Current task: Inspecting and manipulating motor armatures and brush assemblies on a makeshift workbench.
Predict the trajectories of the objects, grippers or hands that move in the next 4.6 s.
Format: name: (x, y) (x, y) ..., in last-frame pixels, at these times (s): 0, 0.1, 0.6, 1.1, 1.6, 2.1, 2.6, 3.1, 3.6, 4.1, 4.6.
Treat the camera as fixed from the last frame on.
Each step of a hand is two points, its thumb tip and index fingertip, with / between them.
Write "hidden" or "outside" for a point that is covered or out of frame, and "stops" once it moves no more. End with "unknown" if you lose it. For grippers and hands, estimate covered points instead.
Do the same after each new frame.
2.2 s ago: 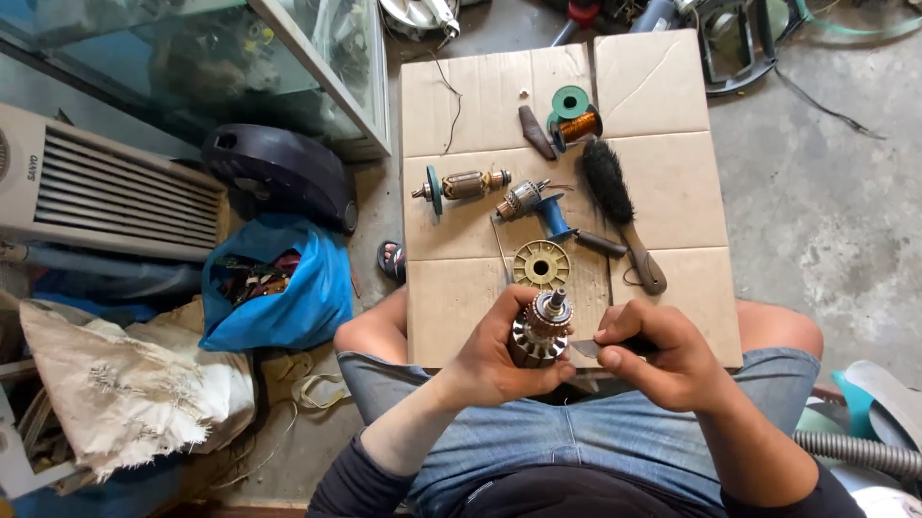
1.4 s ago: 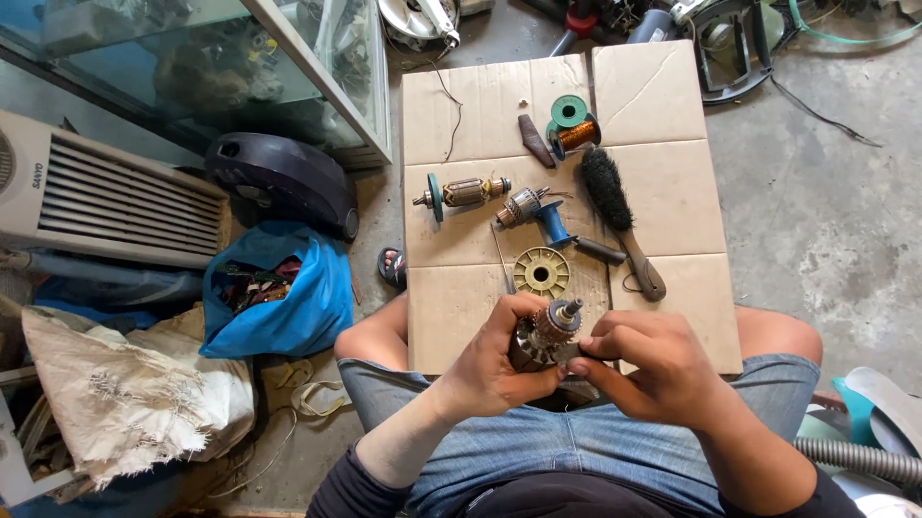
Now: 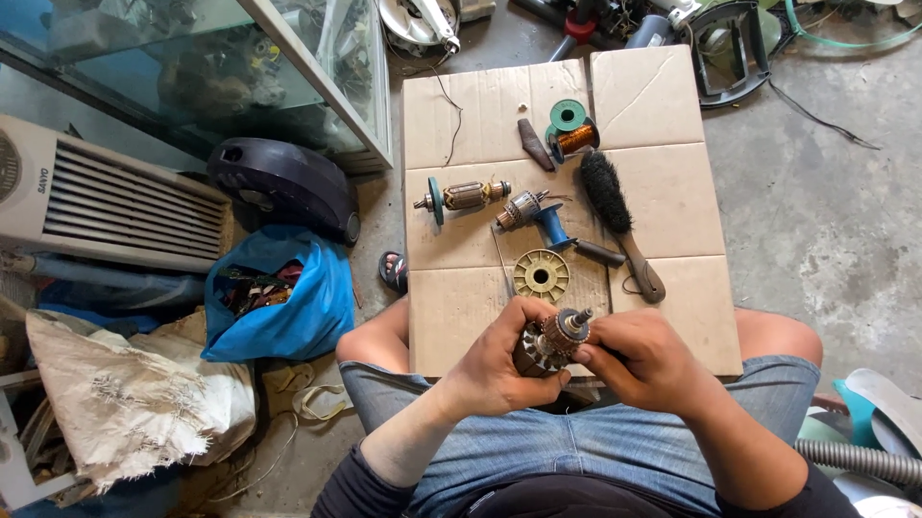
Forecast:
bare slotted motor armature: (550, 344) (551, 347) (541, 326) (547, 330) (545, 338) (544, 335) (548, 337) (546, 336) (541, 333) (532, 333) (534, 329)
left hand: (577, 384)/(558, 335) (574, 389)/(554, 338) (556, 369)/(556, 314) (560, 376)/(558, 313) (566, 389)/(559, 320) (561, 380)/(555, 315) (568, 391)/(563, 317) (561, 379)/(555, 319) (563, 386)/(555, 317) (547, 380)/(541, 312) (569, 380)/(550, 316)
right hand: (580, 347)/(596, 362) (578, 359)/(597, 376) (584, 353)/(575, 343) (575, 368)/(592, 363) (580, 378)/(581, 371) (579, 374)/(583, 366) (584, 375)/(586, 370) (576, 370)/(588, 371) (576, 371)/(581, 366) (582, 369)/(579, 361) (578, 360)/(588, 365)

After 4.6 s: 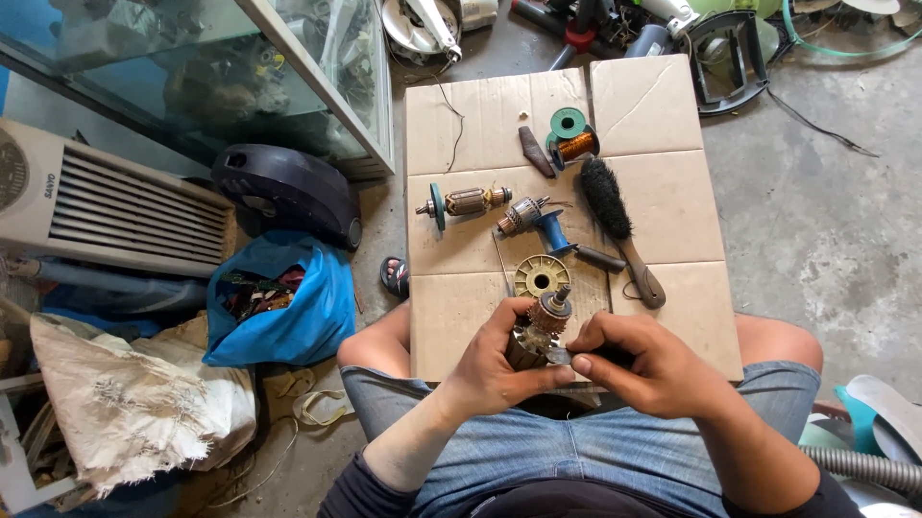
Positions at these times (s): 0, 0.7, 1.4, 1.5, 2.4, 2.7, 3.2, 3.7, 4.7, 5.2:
right hand: (582, 363)/(592, 368) (589, 375)/(588, 370) (597, 367)/(592, 359) (589, 358)/(582, 354) (579, 362)/(585, 365) (573, 368)/(591, 380) (585, 374)/(587, 369) (576, 370)/(587, 368) (573, 373)/(571, 368) (577, 376)/(570, 370)

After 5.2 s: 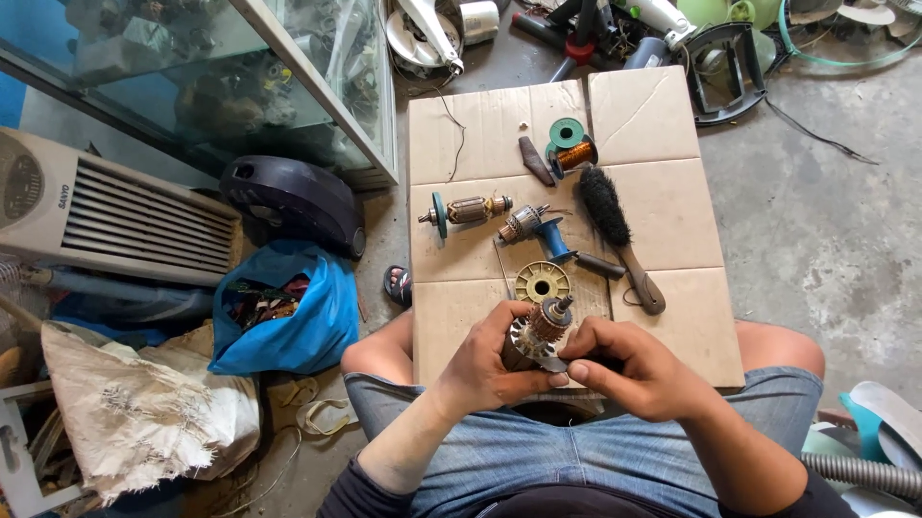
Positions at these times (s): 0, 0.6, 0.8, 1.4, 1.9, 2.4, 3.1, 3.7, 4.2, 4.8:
bare slotted motor armature: (536, 334) (529, 338) (528, 327) (524, 293) (529, 276) (549, 276) (553, 276) (554, 280) (555, 277) (565, 271)
flat metal scraper blade: (571, 364) (577, 346) (571, 338) (599, 292) (582, 279) stops
left hand: (560, 386)/(542, 315) (558, 398)/(546, 321) (552, 365)/(532, 310) (564, 327)/(535, 268) (570, 304)/(536, 258) (574, 301)/(558, 257) (572, 293)/(568, 258) (570, 304)/(569, 263) (571, 304)/(565, 262) (564, 287)/(576, 251)
right hand: (576, 372)/(569, 366) (583, 357)/(577, 345) (593, 337)/(576, 339) (620, 285)/(597, 292) (598, 287)/(579, 281) (591, 286)/(585, 284) (579, 280)/(576, 299) (580, 280)/(582, 298) (583, 273)/(587, 289) (584, 289)/(597, 300)

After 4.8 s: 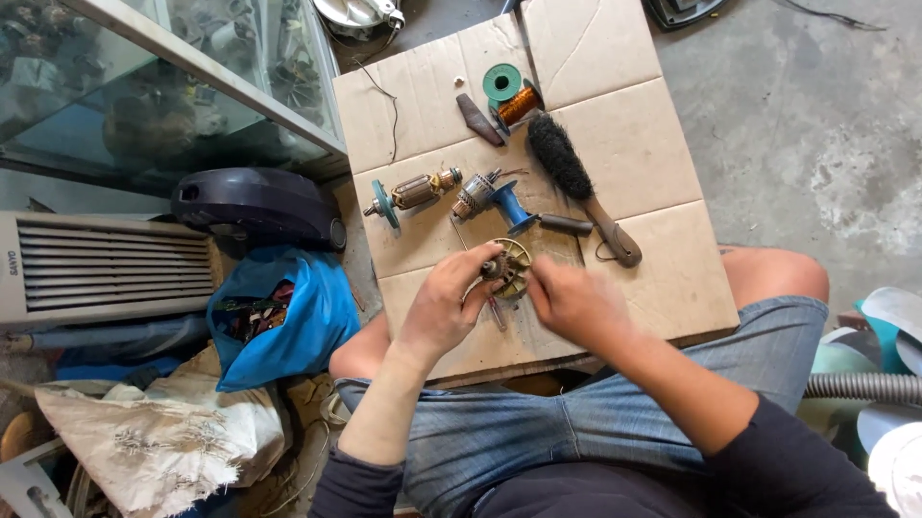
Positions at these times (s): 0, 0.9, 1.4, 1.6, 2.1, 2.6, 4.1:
bare slotted motor armature: (497, 269) (495, 279) (490, 287) stops
left hand: (501, 285)/(503, 247) (497, 272)/(507, 252) (496, 279)/(508, 263) stops
right hand: (529, 276)/(545, 285) (528, 277)/(530, 271) (523, 282)/(537, 272) (521, 286)/(532, 270) (520, 285)/(520, 272) (520, 280)/(527, 268) (523, 285)/(542, 280)

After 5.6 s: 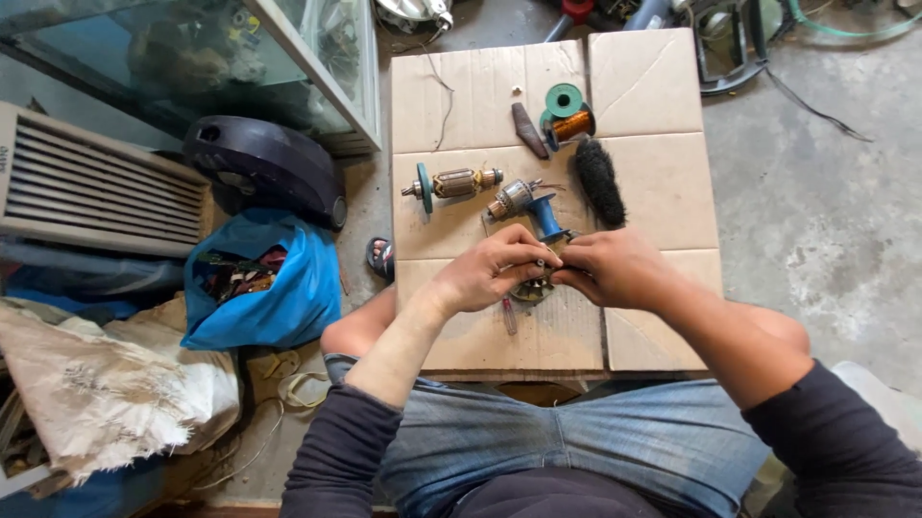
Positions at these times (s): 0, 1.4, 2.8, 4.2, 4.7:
flat metal scraper blade: (562, 270) (580, 271) (567, 276) (558, 274) (566, 280)
right hand: (557, 278)/(579, 273) (571, 285)/(583, 280) (552, 291)/(570, 292) (556, 289)/(574, 298) (554, 291)/(566, 292)

